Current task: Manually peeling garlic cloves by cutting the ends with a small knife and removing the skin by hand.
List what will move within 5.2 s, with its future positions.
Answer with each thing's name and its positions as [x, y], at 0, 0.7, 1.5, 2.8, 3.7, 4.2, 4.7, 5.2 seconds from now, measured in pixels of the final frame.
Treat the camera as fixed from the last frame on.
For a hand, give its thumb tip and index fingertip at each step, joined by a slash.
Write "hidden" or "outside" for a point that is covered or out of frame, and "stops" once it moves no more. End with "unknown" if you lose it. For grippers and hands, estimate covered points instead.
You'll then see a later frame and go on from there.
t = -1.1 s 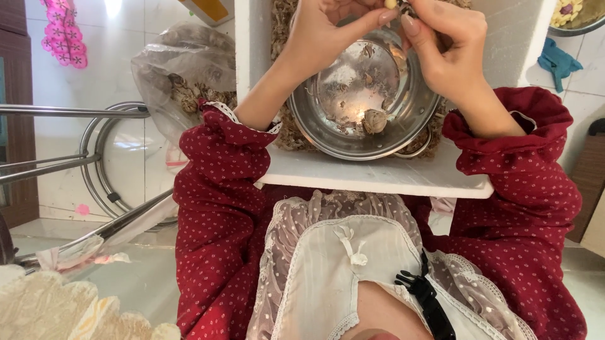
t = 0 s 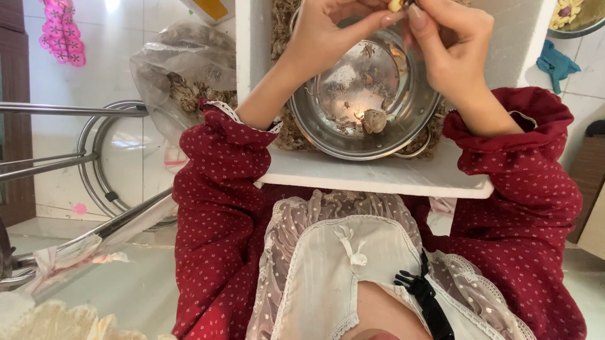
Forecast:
pale yellow garlic clove: [395, 5] [391, 4] [394, 5] [393, 3] [394, 3] outside hidden hidden
small wooden-handled knife: [409, 4] [408, 10] [408, 8] [406, 3] [409, 2] [423, 9] [436, 16] [448, 22]
left hand: [393, 17]/[395, 0] [390, 13]/[392, 1] [392, 16]/[392, 6] [390, 15]/[393, 2] [391, 14]/[393, 1] [388, 7]/outside unknown
right hand: [417, 8]/[400, 8] [408, 21]/outside [407, 15]/[395, 5] [409, 12]/outside [415, 7]/[404, 14] outside/[419, 34] outside/[408, 24] [416, 10]/[419, 8]

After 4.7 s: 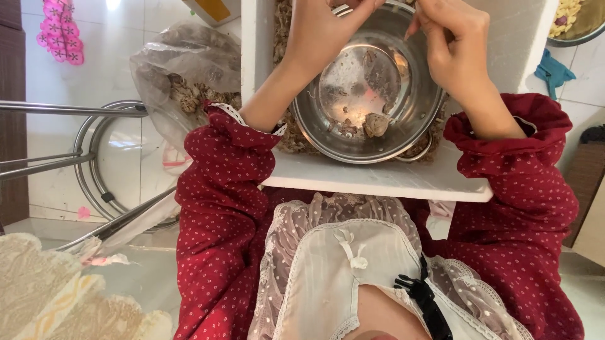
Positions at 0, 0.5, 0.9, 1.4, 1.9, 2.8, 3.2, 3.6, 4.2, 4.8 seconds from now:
small wooden-handled knife: [440, 22] [452, 29] [451, 24] [449, 16] [447, 9] [462, 18] [450, 27] [452, 26] [439, 23] [440, 13]
unpeeled garlic bulb: [375, 125] [375, 125] [375, 125] [375, 125] [389, 131] [415, 2] [417, 8] [412, 16] [400, 19] [400, 16]
right hand: [430, 7]/[413, 30] [421, 17]/[424, 14] outside unknown

